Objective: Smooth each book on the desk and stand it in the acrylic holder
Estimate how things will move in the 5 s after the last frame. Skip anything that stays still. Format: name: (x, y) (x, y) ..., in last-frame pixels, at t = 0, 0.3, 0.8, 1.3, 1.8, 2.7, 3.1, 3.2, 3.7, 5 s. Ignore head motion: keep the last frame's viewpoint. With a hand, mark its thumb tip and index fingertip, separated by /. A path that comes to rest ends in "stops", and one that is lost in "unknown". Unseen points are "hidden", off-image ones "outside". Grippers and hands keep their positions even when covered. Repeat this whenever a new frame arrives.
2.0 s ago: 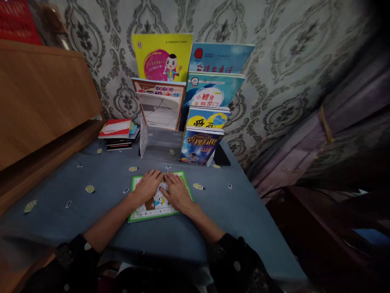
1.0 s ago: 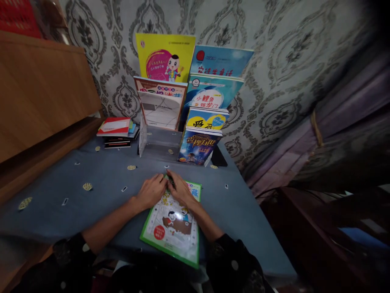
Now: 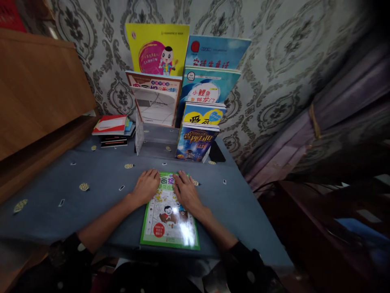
green-bordered children's picture book: (170, 208) (165, 204) (166, 205) (165, 205) (172, 203) (170, 191) (169, 192) (169, 191) (166, 197) (167, 207)
left hand: (160, 179)/(160, 176) (162, 180)/(163, 172) (166, 180)/(168, 172) (171, 179)/(175, 170) (167, 173)/(164, 172) (167, 180)/(167, 172) (169, 181)/(170, 172) (169, 181)/(170, 172) (166, 185)/(166, 176) (181, 186)/(181, 175)
right hand: (174, 184)/(171, 176) (167, 181)/(164, 173) (176, 179)/(172, 172) (176, 176)/(172, 165) (181, 173)/(176, 168) (171, 184)/(165, 176) (178, 183)/(174, 176) (186, 184)/(182, 177) (185, 181)/(180, 172) (196, 176)/(189, 174)

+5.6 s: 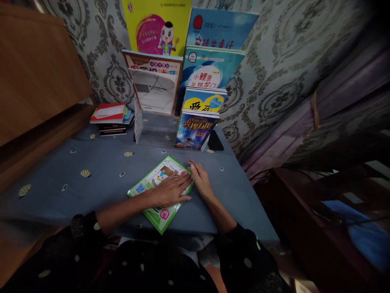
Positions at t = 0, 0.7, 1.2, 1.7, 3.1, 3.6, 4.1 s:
green-bordered children's picture book: (163, 190) (164, 190) (160, 196) (156, 196) (151, 184) (149, 165) (153, 108)
left hand: (191, 199)/(194, 180) (160, 219)/(160, 189) (139, 230)/(153, 199) (123, 200)/(129, 185) unknown
right hand: (191, 165)/(185, 163) (182, 178)/(179, 172) (182, 203)/(177, 194) (169, 182)/(165, 175) (170, 179)/(168, 171) (170, 168)/(169, 158) (176, 107)/(171, 113)

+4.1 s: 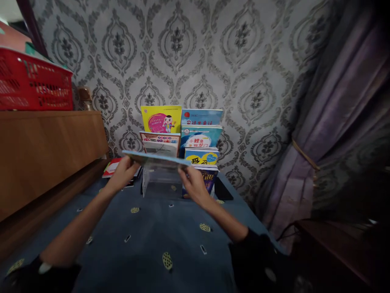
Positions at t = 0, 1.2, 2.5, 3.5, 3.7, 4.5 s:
green-bordered children's picture book: (158, 163) (162, 146) stops
left hand: (142, 162)/(145, 159) (147, 148)/(147, 146) (147, 152)/(149, 145) (127, 175)/(125, 172) (127, 175)/(125, 173) (130, 168)/(127, 170)
right hand: (179, 169)/(176, 173) (179, 145)/(177, 133) (180, 150)/(178, 140) (161, 226)/(154, 228) stops

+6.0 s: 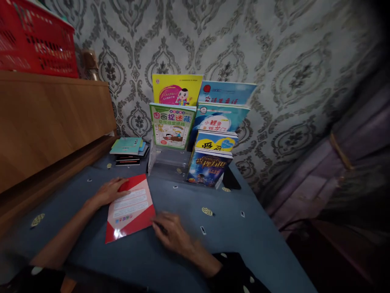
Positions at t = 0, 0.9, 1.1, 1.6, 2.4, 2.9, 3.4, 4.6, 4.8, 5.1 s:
thin red and pink book: (130, 207) (161, 215) (172, 230) (171, 231) (174, 232) stops
left hand: (130, 190)/(129, 179) (140, 207)/(139, 205) (148, 225)/(144, 227) (156, 208)/(159, 198) (161, 199)/(165, 192) (164, 197)/(166, 195) (170, 197)/(171, 196) (177, 200)/(179, 196) stops
right hand: (154, 224)/(147, 223) (181, 203)/(182, 206) (184, 201)/(184, 205) (183, 203)/(183, 204) (181, 205)/(180, 203) (181, 205)/(180, 202) stops

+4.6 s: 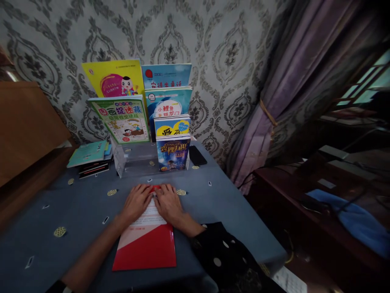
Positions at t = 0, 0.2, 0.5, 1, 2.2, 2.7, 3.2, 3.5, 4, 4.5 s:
right hand: (154, 197)/(155, 191) (154, 197)/(155, 191) (155, 197)/(155, 191) (158, 196)/(156, 190) (156, 197)/(154, 191) (159, 194)/(157, 190) (158, 194)/(157, 189) (159, 193)/(158, 190) stops

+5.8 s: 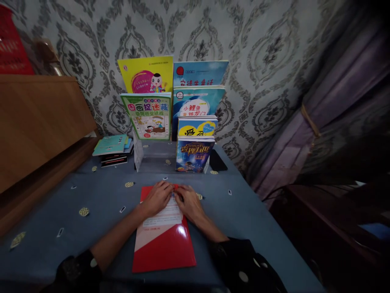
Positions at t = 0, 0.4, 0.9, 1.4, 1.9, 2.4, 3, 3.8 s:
thin red and pink book: (163, 225) (163, 225) (163, 225) (163, 225) (168, 223) (166, 216) (166, 204) (168, 206)
left hand: (171, 192)/(176, 190) (171, 195)/(179, 188) (172, 194)/(180, 188) (175, 194)/(179, 188) (161, 184)/(157, 183) (160, 183)/(156, 182) (151, 183)/(152, 184) (154, 188)/(156, 188)
right hand: (175, 193)/(172, 193) (177, 196)/(172, 193) (178, 195)/(173, 194) (178, 195)/(175, 195) (175, 198)/(172, 200) (149, 249)/(150, 216) (176, 231)/(165, 210) (163, 199)/(163, 186)

